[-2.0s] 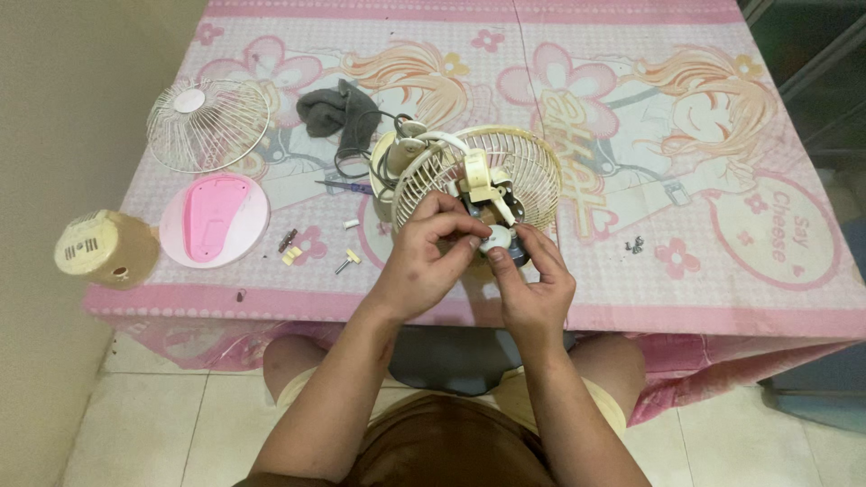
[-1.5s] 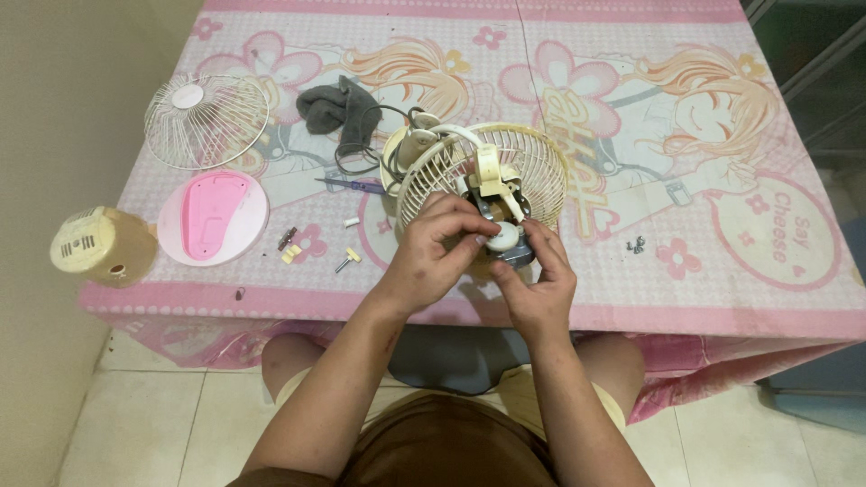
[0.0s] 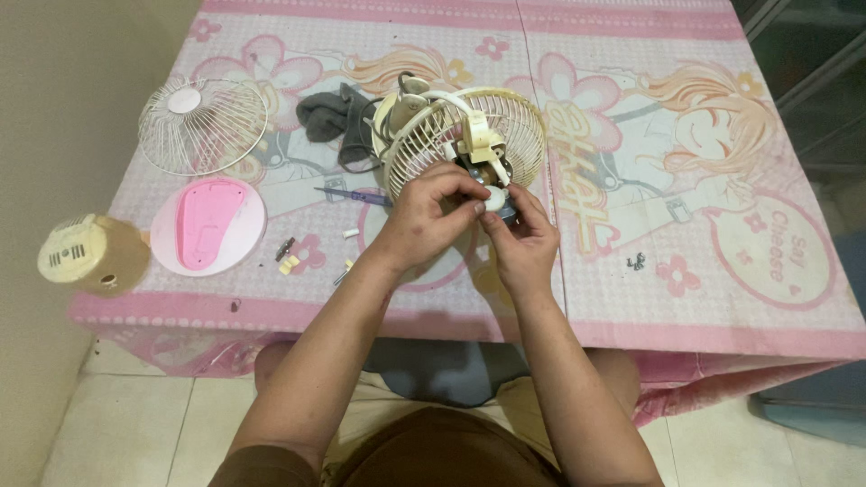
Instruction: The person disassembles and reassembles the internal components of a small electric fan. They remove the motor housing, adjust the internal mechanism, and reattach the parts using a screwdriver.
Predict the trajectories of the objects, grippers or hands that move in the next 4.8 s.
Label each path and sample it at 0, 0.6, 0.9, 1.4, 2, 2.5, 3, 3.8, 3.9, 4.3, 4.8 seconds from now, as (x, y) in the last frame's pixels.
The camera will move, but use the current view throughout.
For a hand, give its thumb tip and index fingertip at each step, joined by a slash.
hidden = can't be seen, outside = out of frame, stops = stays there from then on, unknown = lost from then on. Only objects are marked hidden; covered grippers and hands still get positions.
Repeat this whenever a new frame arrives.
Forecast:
cream electric desk fan: (470, 152) (472, 161) (474, 156) (480, 153) (491, 161) (487, 157) (485, 158) (470, 159) stops
left hand: (477, 208)/(483, 197) (481, 219)/(488, 202) (472, 217)/(485, 184) (460, 204)/(482, 94) (472, 206)/(501, 118) (504, 190)/(492, 116) (508, 202)/(492, 120) (505, 226)/(491, 175) (504, 221)/(490, 177) (496, 218)/(493, 177) (501, 225)/(501, 183)
right hand: (487, 216)/(506, 187) (483, 228)/(512, 196) (486, 223)/(513, 191) (492, 214)/(518, 180) (504, 210)/(528, 183) (500, 219)/(526, 186) (498, 220)/(523, 186) (494, 225)/(517, 184) (495, 224)/(518, 183) (492, 224)/(519, 183) (513, 216)/(519, 189)

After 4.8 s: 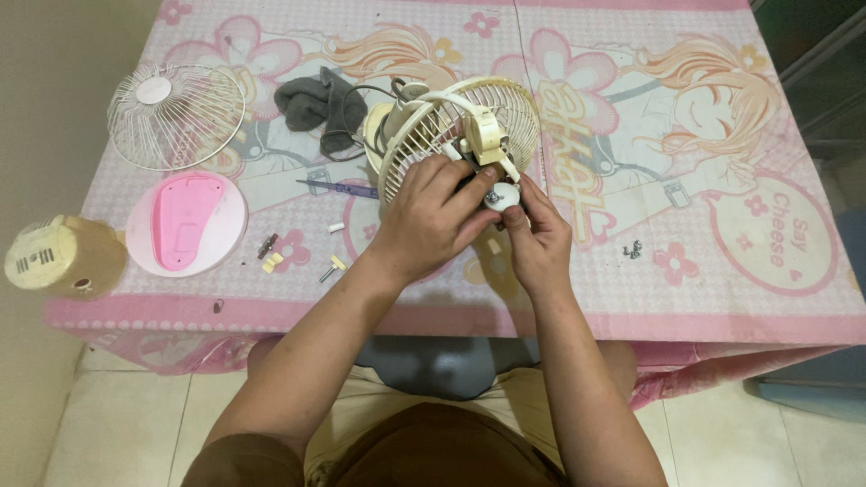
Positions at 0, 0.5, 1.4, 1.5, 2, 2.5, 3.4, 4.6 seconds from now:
purple-handled screwdriver: (340, 188) (340, 188) (340, 188) (340, 188) (340, 188) (340, 188) (365, 196) (465, 159)
left hand: (495, 218)/(494, 172) (489, 214)/(494, 192) (472, 202)/(483, 193) (472, 202)/(485, 195) (484, 201)/(479, 189) (473, 202)/(488, 194) (357, 196)/(372, 189) (455, 146)/(444, 89)
right hand: (509, 205)/(516, 174) (504, 205)/(515, 173) (488, 215)/(509, 175) (488, 216)/(509, 175) (488, 214)/(509, 177) (484, 226)/(512, 178) (491, 215)/(515, 177) (486, 217)/(507, 177)

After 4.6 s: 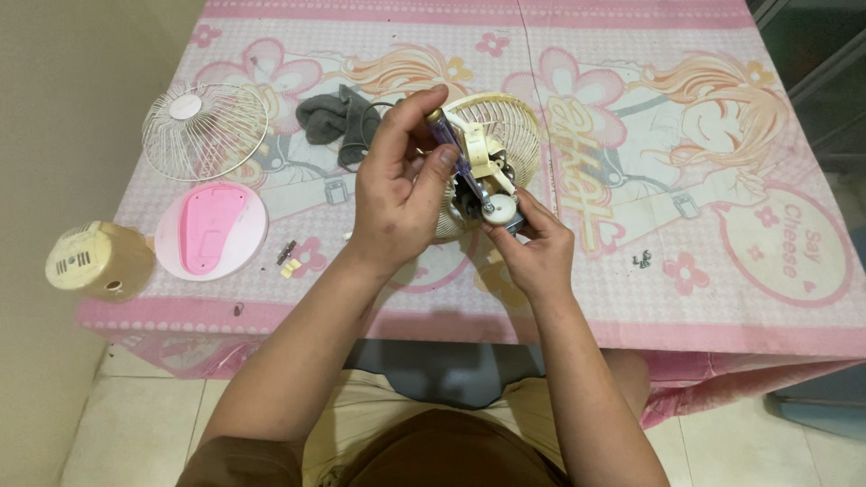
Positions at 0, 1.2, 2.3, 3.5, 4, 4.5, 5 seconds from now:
purple-handled screwdriver: (456, 156) (451, 146) (472, 158) (464, 159) (464, 163) (465, 166) (449, 193)
left hand: (453, 153)/(442, 101) (451, 133)/(433, 77) (467, 125)/(471, 90) (456, 118)/(459, 88) (468, 124)/(464, 98) (469, 126)/(470, 103) (420, 91)/(433, 132)

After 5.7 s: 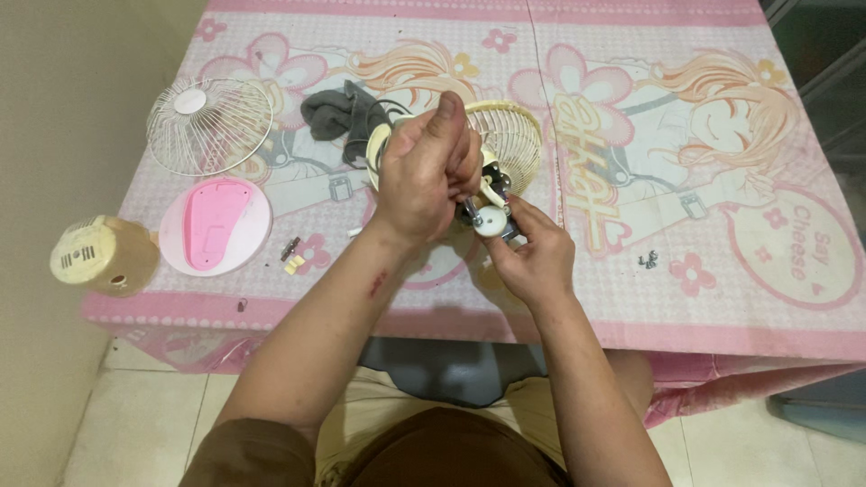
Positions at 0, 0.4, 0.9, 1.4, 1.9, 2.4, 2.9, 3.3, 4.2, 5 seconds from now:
cream electric desk fan: (484, 169) (491, 162) (487, 169) (482, 165) (482, 173) (481, 172) (477, 175) (459, 171) (474, 164) (478, 164)
purple-handled screwdriver: (464, 200) (470, 185) (466, 195) (461, 192) (464, 203) (462, 204) (441, 173) (285, 148) hidden (349, 208)
left hand: (441, 97)/(445, 160) (452, 99)/(467, 143) (444, 84)/(442, 150) (434, 97)/(453, 140) (460, 101)/(447, 155) (451, 111)/(464, 167) (469, 151)/(450, 165) (306, 153)/(280, 133) (412, 202)/(379, 162) (454, 181)/(430, 156)
right hand: (485, 229)/(505, 195) (490, 222)/(511, 192) (482, 225)/(503, 192) (485, 226)/(505, 195) (481, 231)/(499, 198) (480, 230)/(499, 195) (490, 231)/(507, 193) (495, 226)/(514, 188) (499, 219)/(520, 185) (522, 212)/(558, 165)

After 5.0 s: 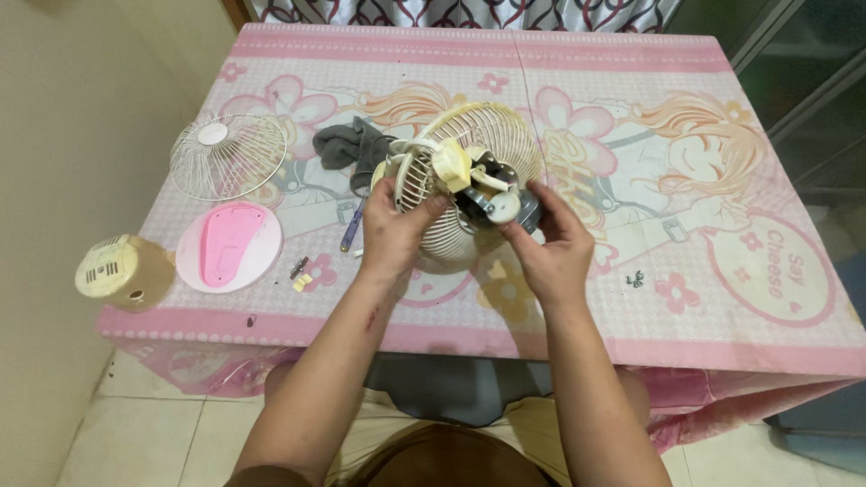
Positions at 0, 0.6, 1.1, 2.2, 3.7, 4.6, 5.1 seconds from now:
cream electric desk fan: (464, 183) (481, 233) (487, 235) (477, 159) (380, 125) (362, 160) (377, 181)
left hand: (443, 197)/(422, 176) (440, 236)/(450, 228) (427, 261)/(400, 227) (424, 217)/(410, 189) (397, 135)/(388, 109) (381, 175)/(390, 160) (391, 199)/(407, 188)
right hand: (504, 225)/(535, 184) (489, 232)/(524, 180) (503, 238)/(532, 194) (471, 193)/(451, 124) (486, 246)/(461, 245) (525, 221)/(515, 208) (529, 249)/(512, 234)

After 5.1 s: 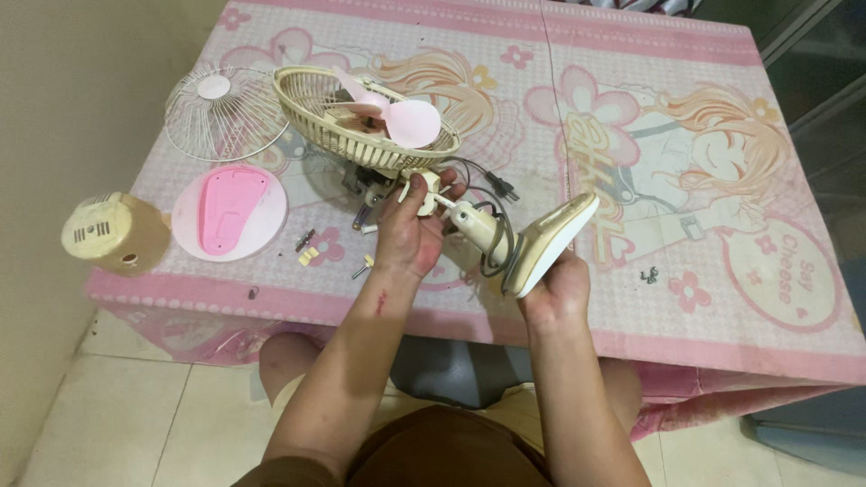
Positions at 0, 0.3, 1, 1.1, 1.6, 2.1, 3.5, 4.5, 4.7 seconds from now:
cream electric desk fan: (399, 156) (408, 149) (407, 129) (411, 132) (430, 134) (441, 136) (463, 162) (513, 158) (506, 161)
left hand: (415, 176)/(432, 165) (437, 177)/(454, 167) (451, 172)/(459, 164) (461, 176)/(469, 172) (467, 183)/(474, 184) (467, 182)/(473, 183) (473, 214)/(482, 204) (486, 237)/(464, 197) (471, 236)/(457, 211)
right hand: (552, 238)/(537, 221) (561, 238)/(545, 227) (565, 250)/(543, 242) (571, 253)/(545, 243) (515, 244)/(543, 214) (467, 262)/(469, 239) (466, 259)/(471, 254) (532, 216)/(544, 192) (525, 225)/(538, 195)

